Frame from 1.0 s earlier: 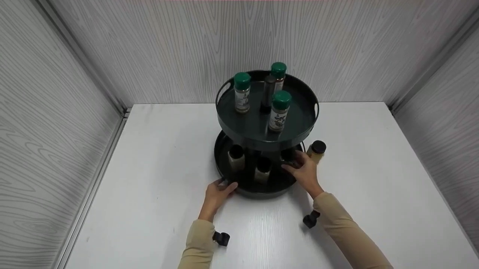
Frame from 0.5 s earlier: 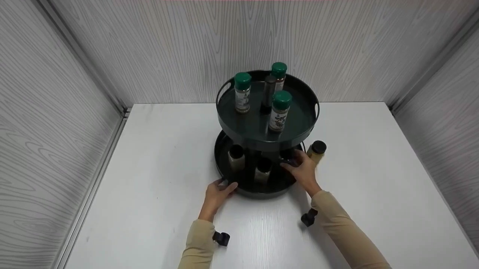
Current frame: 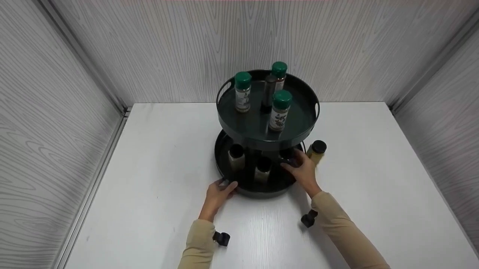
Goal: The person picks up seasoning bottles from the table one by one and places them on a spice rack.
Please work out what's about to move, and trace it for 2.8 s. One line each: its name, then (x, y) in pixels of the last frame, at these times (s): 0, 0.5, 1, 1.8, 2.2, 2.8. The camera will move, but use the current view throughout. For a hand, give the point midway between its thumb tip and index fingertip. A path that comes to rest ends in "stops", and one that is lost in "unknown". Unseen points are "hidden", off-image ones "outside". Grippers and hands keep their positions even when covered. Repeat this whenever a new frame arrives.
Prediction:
right hand: (284, 153) (290, 155) (303, 157) (310, 157) (314, 157) (316, 155)

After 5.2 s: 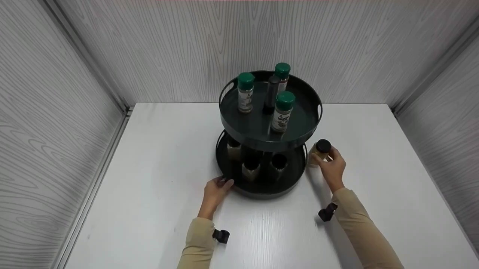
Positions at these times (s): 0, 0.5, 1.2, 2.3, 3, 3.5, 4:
black-capped bottle of yellow seasoning: (320, 152) (320, 151) (320, 149) (310, 145) (303, 147) (301, 149) (298, 150)
right hand: (316, 146) (316, 145) (316, 142) (307, 139) (299, 139) (297, 140) (293, 141)

